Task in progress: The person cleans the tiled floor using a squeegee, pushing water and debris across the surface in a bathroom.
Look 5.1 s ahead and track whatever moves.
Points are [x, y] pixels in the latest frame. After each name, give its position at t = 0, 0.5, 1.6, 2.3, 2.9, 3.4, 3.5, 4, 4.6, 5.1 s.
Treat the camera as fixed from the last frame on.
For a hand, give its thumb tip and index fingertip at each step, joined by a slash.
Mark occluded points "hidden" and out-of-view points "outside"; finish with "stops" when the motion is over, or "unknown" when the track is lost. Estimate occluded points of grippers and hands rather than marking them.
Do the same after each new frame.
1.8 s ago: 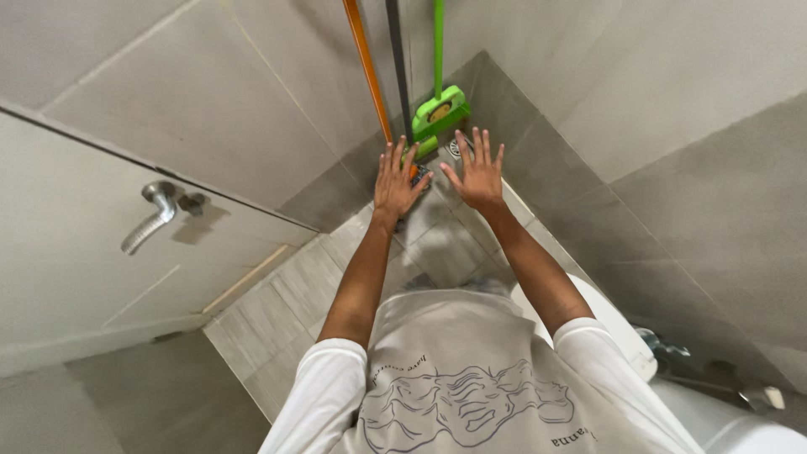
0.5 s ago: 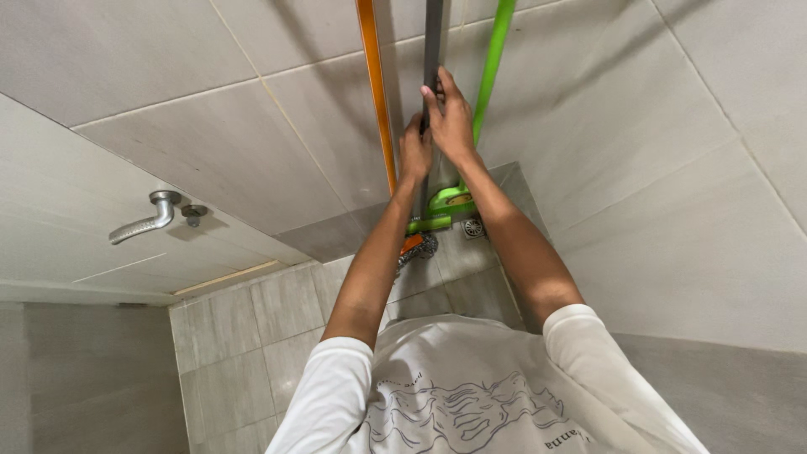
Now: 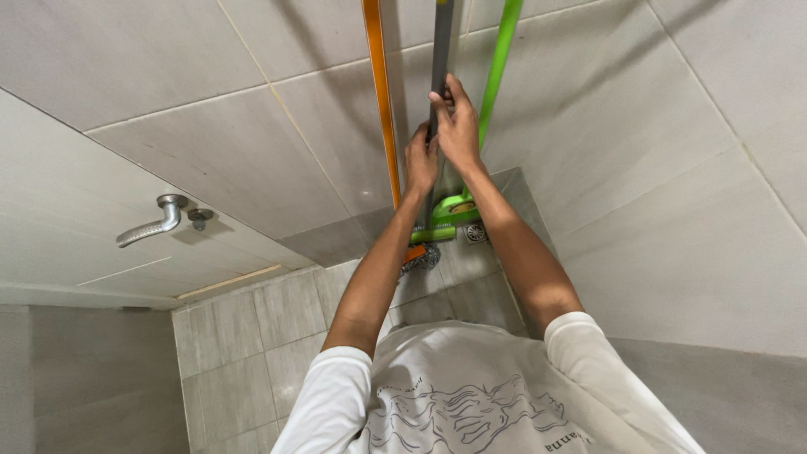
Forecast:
green floor squeegee with gray handle: [436, 107] [434, 142] [444, 152] [463, 167] [456, 154] [460, 161] [460, 166] [456, 180] [375, 242] [314, 328]
string mop with orange handle: [383, 107] [383, 107] [379, 140] [376, 142] [393, 178] stops
left hand: [436, 137]/[434, 121] [442, 190]/[423, 171] [400, 209]/[391, 206] [397, 205]/[387, 203] [427, 197]/[429, 187] [463, 208]/[462, 200] [463, 216]/[465, 206] [456, 232]/[456, 216] [392, 268]/[385, 258] [322, 347]/[317, 342]
right hand: [431, 98]/[440, 75] [430, 104]/[439, 82] [446, 106]/[455, 82] [465, 107]/[474, 79] [455, 119]/[465, 93] [461, 123]/[469, 96] [464, 129]/[470, 101] [456, 170]/[452, 149] [372, 260]/[370, 242] [308, 358]/[299, 344]

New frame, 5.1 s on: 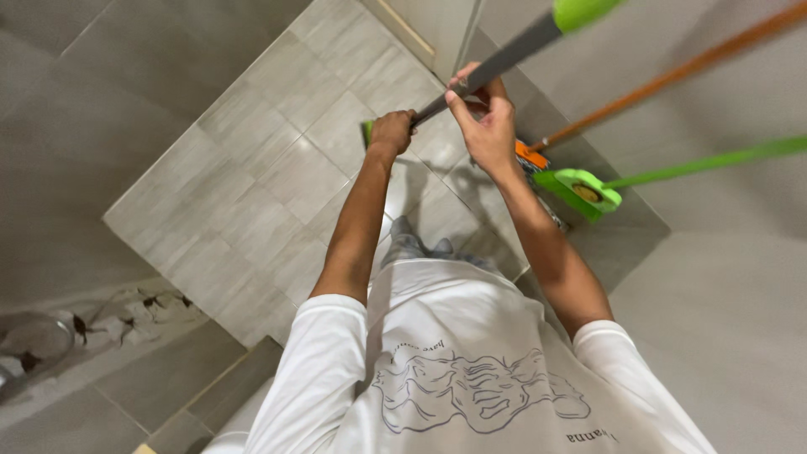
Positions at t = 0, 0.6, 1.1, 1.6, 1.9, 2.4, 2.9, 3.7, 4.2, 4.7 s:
green floor squeegee with gray handle: [444, 102] [388, 99] [394, 145] [412, 188] [404, 195] [328, 172] [396, 206] [295, 178] [350, 168] [258, 145]
left hand: [412, 128]/[413, 121] [393, 104]/[378, 86] [396, 146]/[383, 137] [416, 177]/[411, 182] [407, 174]/[402, 185] [335, 154]/[336, 167] [399, 186]/[399, 197] [308, 160]/[311, 170] [356, 155]/[359, 163] [275, 135]/[281, 146]
right hand: [450, 98]/[462, 79] [394, 86]/[402, 84] [408, 148]/[409, 131] [501, 254]/[504, 240] [457, 220]/[476, 222] [358, 190]/[375, 192] [447, 230]/[469, 231] [320, 190]/[342, 190] [389, 171]/[408, 171] [278, 144]/[297, 143]

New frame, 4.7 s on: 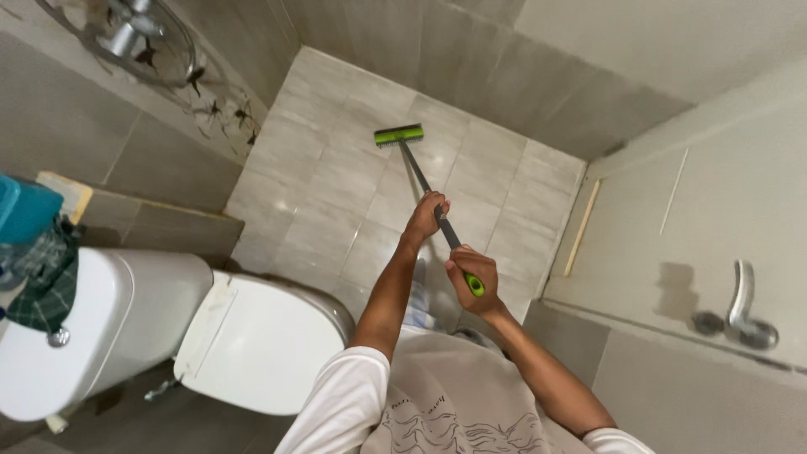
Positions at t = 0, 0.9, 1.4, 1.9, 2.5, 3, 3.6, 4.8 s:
green floor squeegee with gray handle: [436, 209] [474, 245] [434, 146] [454, 144] [478, 143] [431, 73] [495, 101] [429, 39]
left hand: [448, 202]/[440, 209] [478, 230]/[471, 240] [442, 150]/[436, 157] [460, 147]/[455, 155] [478, 145]/[477, 153] [434, 87]/[433, 94] [487, 104]/[486, 115] [430, 59]/[429, 69]
right hand: [449, 260]/[457, 276] [513, 301]/[521, 313] [461, 176]/[471, 189] [491, 166]/[504, 178] [522, 163]/[539, 176] [467, 77]/[480, 86] [567, 98]/[584, 105] [482, 17]/[501, 19]

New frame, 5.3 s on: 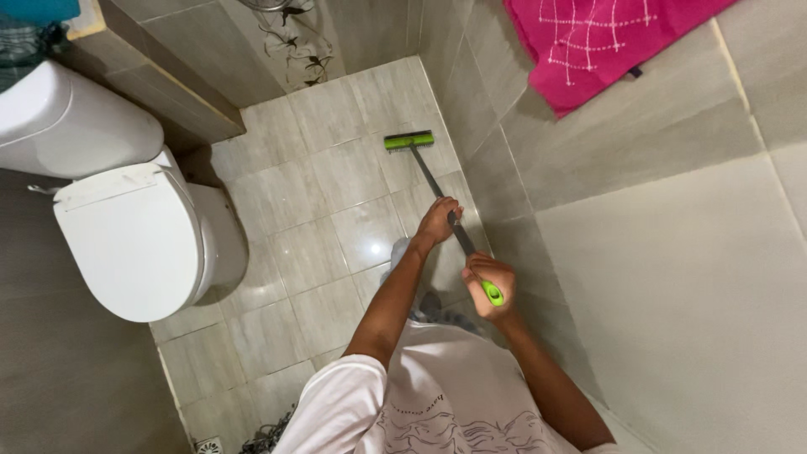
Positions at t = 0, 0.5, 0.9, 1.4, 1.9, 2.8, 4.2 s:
green floor squeegee with gray handle: [449, 214] [440, 132] [433, 110] [469, 195] [463, 162] [445, 133] [409, 105]
left hand: [462, 209]/[455, 216] [442, 149]/[446, 147] [442, 125]/[443, 127] [476, 192]/[469, 199] [469, 167]/[465, 173] [452, 146]/[450, 149] [420, 115]/[416, 122]
right hand: [467, 271]/[478, 286] [451, 163]/[463, 179] [447, 134]/[460, 149] [497, 243]/[510, 258] [487, 203]/[500, 217] [464, 167]/[480, 178] [426, 136]/[436, 144]

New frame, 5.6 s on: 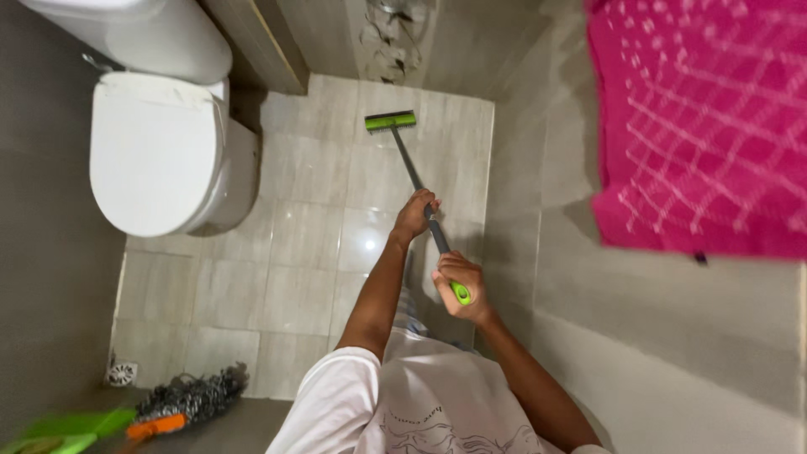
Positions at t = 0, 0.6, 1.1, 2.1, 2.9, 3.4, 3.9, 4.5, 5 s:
green floor squeegee with gray handle: [426, 207] [417, 177] [428, 283] [351, 148] [398, 249] [363, 237] [301, 166] [359, 233] [364, 264]
left hand: [436, 201]/[431, 207] [432, 174]/[425, 183] [436, 257]/[433, 263] [374, 149]/[366, 156] [410, 226]/[406, 235] [381, 222]/[377, 228] [331, 162]/[326, 171] [376, 210]/[375, 219] [383, 240]/[380, 247]
right hand: [436, 273]/[447, 287] [429, 230]/[442, 242] [458, 366]/[474, 379] [353, 194]/[365, 201] [426, 314]/[445, 322] [386, 309]/[403, 316] [309, 216]/[324, 221] [386, 287]/[405, 293] [385, 332]/[407, 341]

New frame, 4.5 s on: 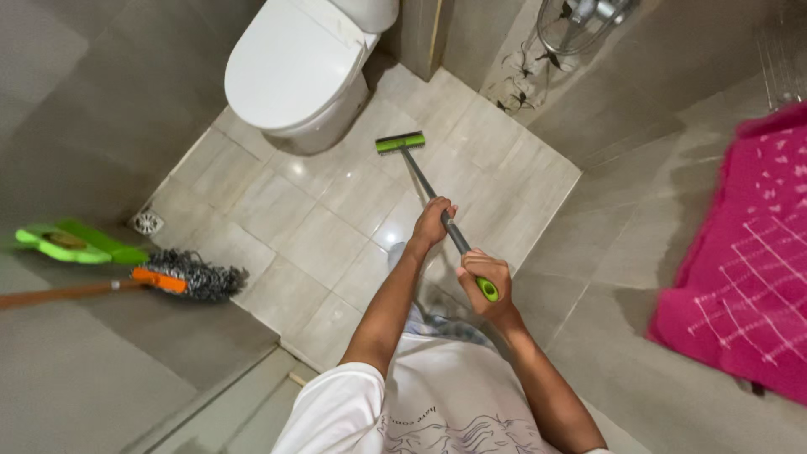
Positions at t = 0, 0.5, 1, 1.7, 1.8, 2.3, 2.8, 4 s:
green floor squeegee with gray handle: [443, 214] [430, 243] [413, 179] [435, 120] [435, 133] [420, 241] [420, 224] [380, 279]
left hand: [455, 206]/[448, 213] [443, 235]/[438, 239] [429, 184]/[424, 189] [444, 130]/[439, 136] [447, 142]/[440, 150] [437, 229]/[429, 236] [433, 218]/[427, 224] [405, 266]/[396, 270]
right hand: [460, 268]/[474, 282] [437, 306]/[451, 324] [411, 237]/[423, 249] [449, 149]/[463, 159] [450, 170]/[465, 180] [425, 304]/[441, 319] [428, 286]/[437, 301] [357, 354]/[369, 375]

